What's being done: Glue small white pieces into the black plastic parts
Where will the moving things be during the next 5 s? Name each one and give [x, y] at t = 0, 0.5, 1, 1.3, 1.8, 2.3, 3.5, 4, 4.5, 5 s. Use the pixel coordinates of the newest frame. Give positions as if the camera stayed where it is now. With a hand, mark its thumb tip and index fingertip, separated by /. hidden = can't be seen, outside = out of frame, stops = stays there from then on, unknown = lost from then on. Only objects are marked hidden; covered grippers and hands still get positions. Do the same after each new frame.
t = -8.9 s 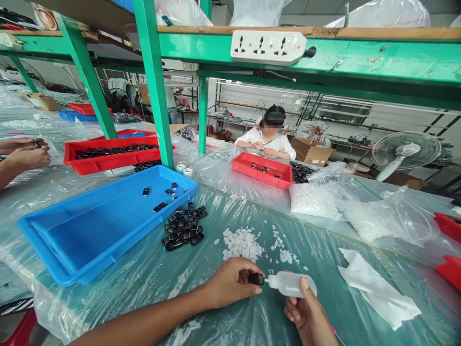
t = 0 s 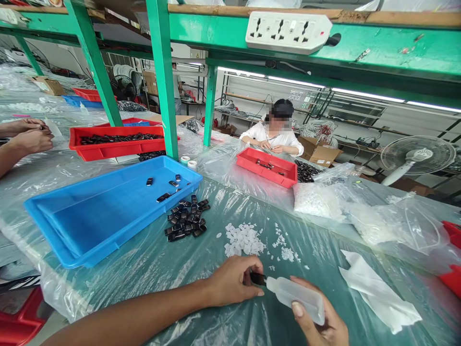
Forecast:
translucent glue bottle: hidden hidden [295, 294] [301, 288] [312, 279] hidden [331, 282] stops
black plastic part: [257, 279] [256, 277] [257, 276] [257, 274] [258, 274] [257, 254] [236, 228] [244, 238] [262, 271] [263, 269]
small white piece: hidden hidden hidden hidden hidden hidden hidden [252, 252] [269, 266] [267, 265]
left hand: [267, 298]/[264, 279] [266, 285]/[275, 279] [266, 286]/[272, 278] [267, 286]/[269, 278] [262, 282]/[267, 276] [263, 261]/[263, 262] [234, 217]/[242, 224] [245, 230]/[251, 239] [266, 276]/[270, 285] [266, 273]/[261, 289]

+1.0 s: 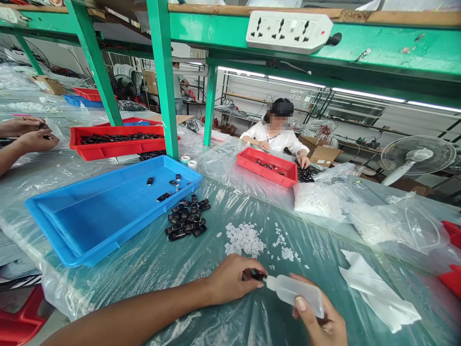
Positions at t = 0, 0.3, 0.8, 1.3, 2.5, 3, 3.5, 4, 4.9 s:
translucent glue bottle: [295, 293] [301, 287] [312, 279] hidden [331, 282] stops
black plastic part: [257, 275] [257, 274] [258, 274] [257, 254] [236, 227] [245, 238] [262, 271] [263, 269] [257, 260]
small white piece: hidden hidden hidden hidden hidden [252, 252] [269, 265] [267, 264] [271, 266]
left hand: [266, 286]/[272, 278] [267, 285]/[269, 277] [262, 281]/[267, 276] [264, 260]/[263, 261] [234, 216]/[242, 223] [245, 229]/[251, 239] [266, 275]/[270, 284] [267, 272]/[261, 288] [263, 263]/[263, 272]
right hand: [299, 288]/[294, 281] [309, 281]/[298, 272] [321, 284]/[307, 278] unknown

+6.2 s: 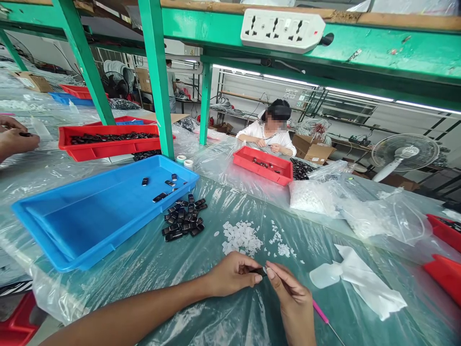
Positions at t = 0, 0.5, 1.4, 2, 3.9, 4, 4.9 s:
black plastic part: [258, 271] [258, 269] [260, 268] [259, 276] [160, 169] stops
left hand: [266, 278]/[265, 285] [265, 274]/[272, 278] [266, 272]/[268, 285] [268, 282]/[268, 291] [198, 196]/[198, 185] [197, 225]/[208, 219] [203, 221]/[198, 218]
right hand: [269, 274]/[267, 264] [270, 274]/[268, 262] [269, 276]/[267, 266] [265, 273]/[267, 265] [260, 293]/[275, 314] [259, 295]/[275, 317] [252, 299]/[270, 320]

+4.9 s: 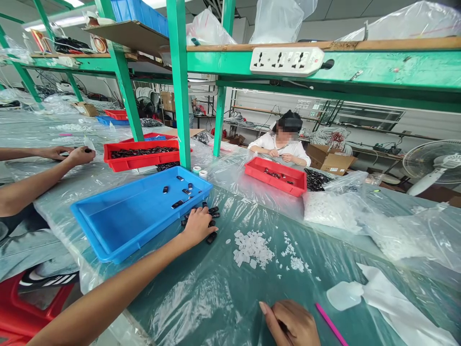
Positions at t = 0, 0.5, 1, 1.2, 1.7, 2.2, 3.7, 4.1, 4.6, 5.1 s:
black plastic part: [211, 223] [244, 232] [255, 238] [229, 219] [218, 221] stops
black plastic part: hidden hidden hidden hidden hidden [212, 229] [266, 272] [264, 272] [263, 273] [259, 260]
left hand: [216, 227]/[212, 224] [253, 224]/[253, 228] [259, 231]/[266, 234] [239, 221]/[234, 223] [208, 223]/[212, 224] [208, 229]/[212, 227] [267, 270]/[272, 277] [269, 273]/[273, 275] [270, 287]/[271, 278] [265, 269]/[263, 264]
right hand: [263, 307]/[281, 332] [262, 307]/[281, 331] [263, 305]/[281, 330] [263, 305]/[282, 332] [262, 306]/[280, 331] [261, 307]/[281, 330] [273, 283]/[267, 277] [283, 279]/[279, 272] [303, 276]/[300, 267] [330, 276]/[335, 267]

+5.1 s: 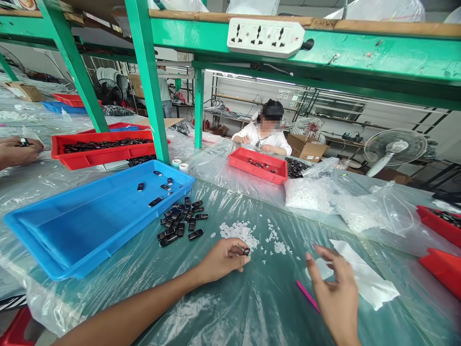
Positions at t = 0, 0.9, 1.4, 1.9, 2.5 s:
translucent glue bottle: [321, 269] [309, 261] [292, 263] [285, 273] [281, 277]
black plastic part: [244, 252] [249, 263] [250, 265] [249, 267] [247, 268]
left hand: [250, 260]/[248, 254] [255, 275]/[255, 265] [255, 278]/[256, 267] stops
right hand: [309, 258]/[314, 249] [304, 265]/[309, 252] [300, 263]/[290, 256] [290, 265]/[283, 265] [282, 269]/[284, 268]

